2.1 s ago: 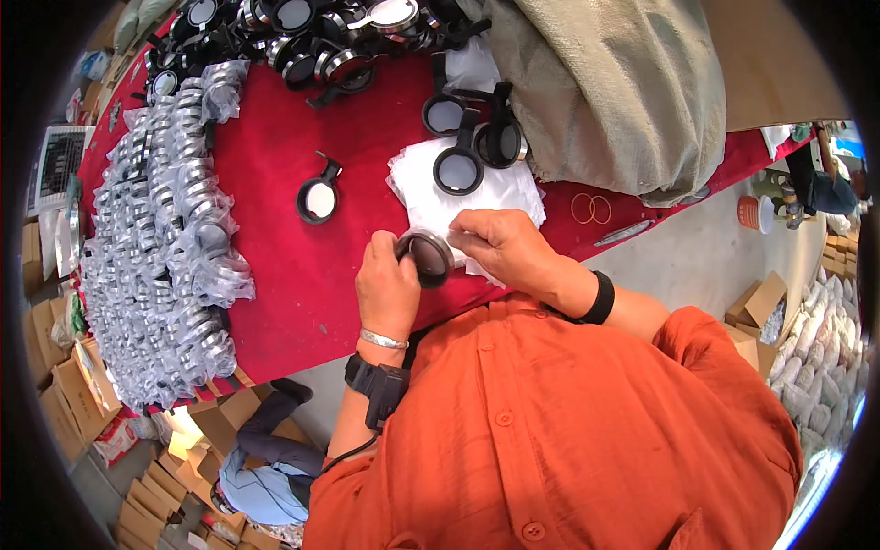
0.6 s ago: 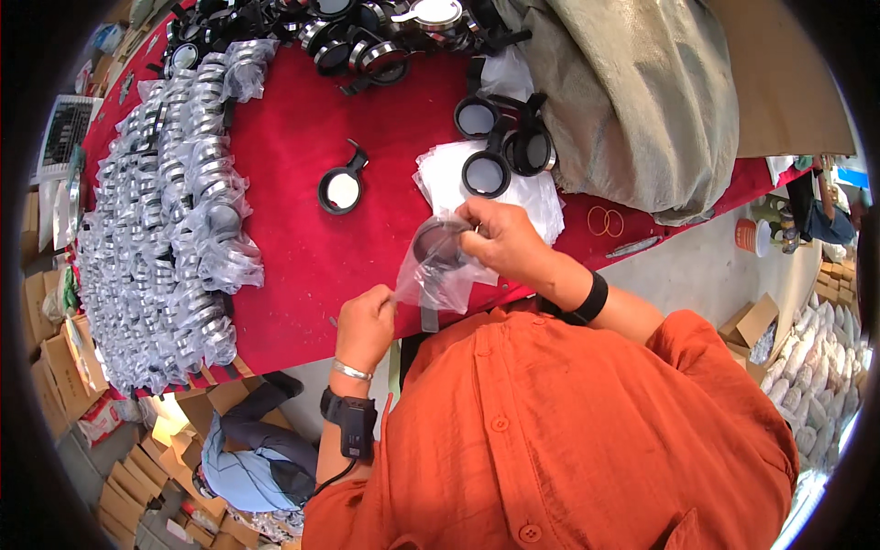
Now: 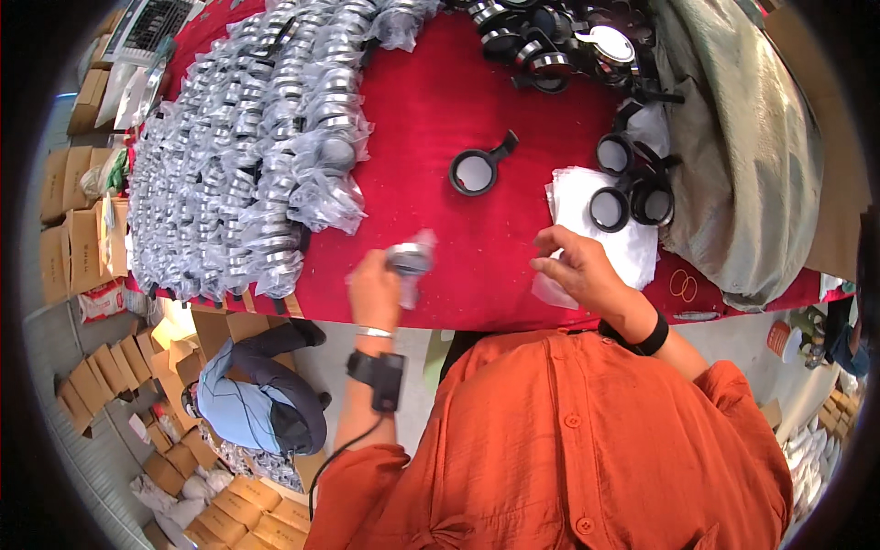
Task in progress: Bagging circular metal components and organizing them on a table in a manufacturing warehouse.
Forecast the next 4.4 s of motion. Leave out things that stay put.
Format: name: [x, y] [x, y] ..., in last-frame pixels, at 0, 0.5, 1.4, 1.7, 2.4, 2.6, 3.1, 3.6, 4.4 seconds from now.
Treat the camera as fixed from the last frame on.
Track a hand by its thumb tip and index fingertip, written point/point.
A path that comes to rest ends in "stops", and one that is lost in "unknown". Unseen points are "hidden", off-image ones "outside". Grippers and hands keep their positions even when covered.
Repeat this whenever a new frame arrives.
round steel and black lid with handle: [408, 258] [341, 200] [377, 210] [377, 210] hidden hidden hidden hidden hidden
clear plastic bag: [411, 264] [342, 196] [381, 210] [381, 210] hidden hidden hidden hidden hidden
round steel and black lid with handle: [474, 172] [474, 172] [474, 172] [474, 172] [497, 142] [440, 136] [457, 139] [490, 213] [485, 202]
clear plastic bag: [554, 285] [551, 272] [584, 245] [597, 238] [609, 270] [601, 275] [601, 285] stops
left hand: [386, 266]/[386, 261] [331, 216]/[322, 210] [530, 188]/[522, 180] [566, 247]/[550, 258] [500, 131]/[508, 117] [436, 134]/[435, 132] [477, 134]/[448, 124] [446, 192]/[439, 191] [466, 208]/[462, 189]
right hand: [538, 265]/[540, 247] [541, 236]/[537, 235] [610, 240]/[609, 243] [644, 229]/[641, 232] [638, 244]/[630, 244] [629, 249]/[623, 251] [629, 253]/[625, 257] [641, 252]/[635, 258] [638, 258]/[633, 262]

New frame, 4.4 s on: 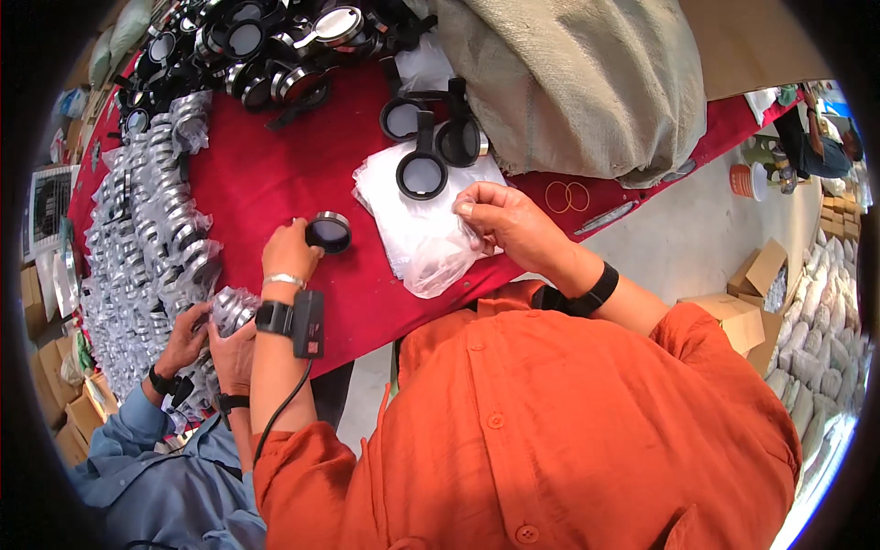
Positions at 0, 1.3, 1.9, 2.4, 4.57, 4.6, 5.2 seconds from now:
round steel and black lid with handle: [329, 232] [371, 235] [386, 209] [252, 155] [194, 134] stops
clear plastic bag: [443, 257] [369, 237] [381, 209] [255, 151] [197, 135] stops
left hand: [314, 248]/[304, 234] [388, 242]/[363, 244] [366, 225]/[354, 209] [240, 174]/[246, 165] [340, 217]/[333, 204] [359, 225]/[354, 213] [424, 234]/[416, 231]
right hand: [461, 208]/[462, 215] [431, 214]/[421, 197] [421, 214]/[416, 204] [392, 189]/[391, 171] [474, 223]/[482, 216] [474, 224]/[483, 217] [483, 235]/[490, 228]

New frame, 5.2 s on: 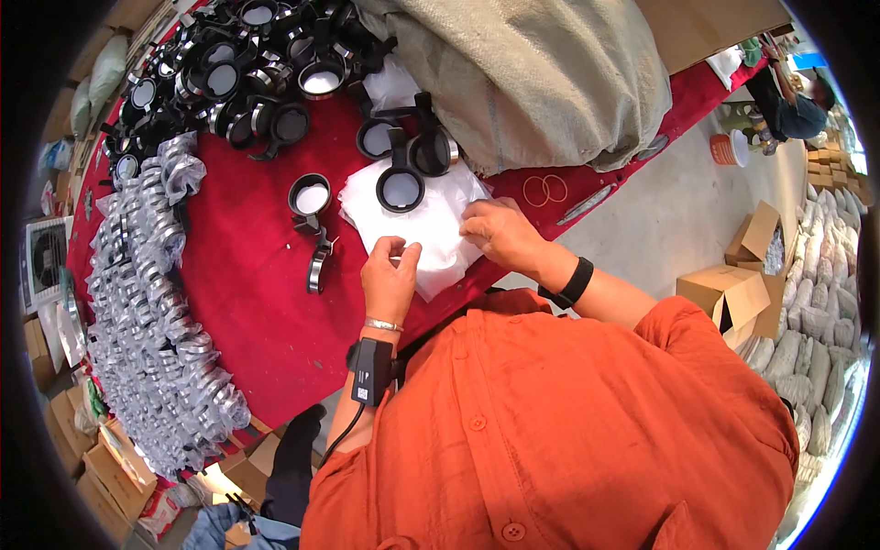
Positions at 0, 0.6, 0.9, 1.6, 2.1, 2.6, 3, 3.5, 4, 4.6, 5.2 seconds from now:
round steel and black lid with handle: [311, 197] [311, 197] [311, 197] [311, 197] [311, 197] [311, 197] [311, 197] [313, 194] [300, 219] [366, 239] [341, 223]
clear plastic bag: [440, 254] [448, 239] [448, 257] [440, 240] [419, 264] [401, 288] [385, 259] [376, 244] [374, 232] [383, 241] [336, 254]
clear plastic bag: hidden hidden hidden [478, 218] [468, 217] [447, 299] [425, 284] [424, 278] [415, 262] [441, 277] [485, 276]
left hand: [412, 246]/[404, 245] [419, 254]/[418, 250] [416, 259]/[414, 254] [394, 252]/[392, 264] [372, 265]/[373, 269] [365, 273]/[365, 270] [359, 251]/[353, 245] [291, 233]/[289, 211] [277, 264]/[291, 237] [358, 277]/[364, 264] [325, 273]/[340, 265]
right hand: [468, 239]/[473, 232] [494, 193]/[490, 189] [443, 232]/[447, 239] [464, 190]/[455, 187] [458, 177]/[452, 175] [409, 292]/[406, 263] [395, 249]/[395, 244] [398, 223]/[403, 225] [379, 205]/[388, 210] [397, 248]/[398, 240] [455, 236]/[443, 219]

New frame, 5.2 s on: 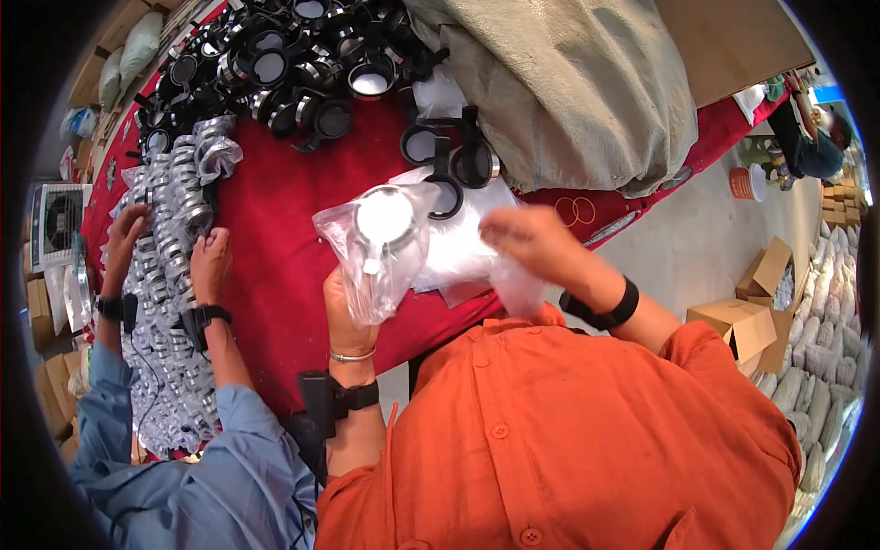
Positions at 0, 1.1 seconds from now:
round steel and black lid with handle: [384, 220] [410, 267]
clear plastic bag: [374, 250] [415, 273]
clear plastic bag: [516, 286] [460, 293]
left hand: [361, 267]/[376, 262] [398, 280]/[394, 273]
right hand: [491, 246]/[481, 228] [431, 264]/[419, 248]

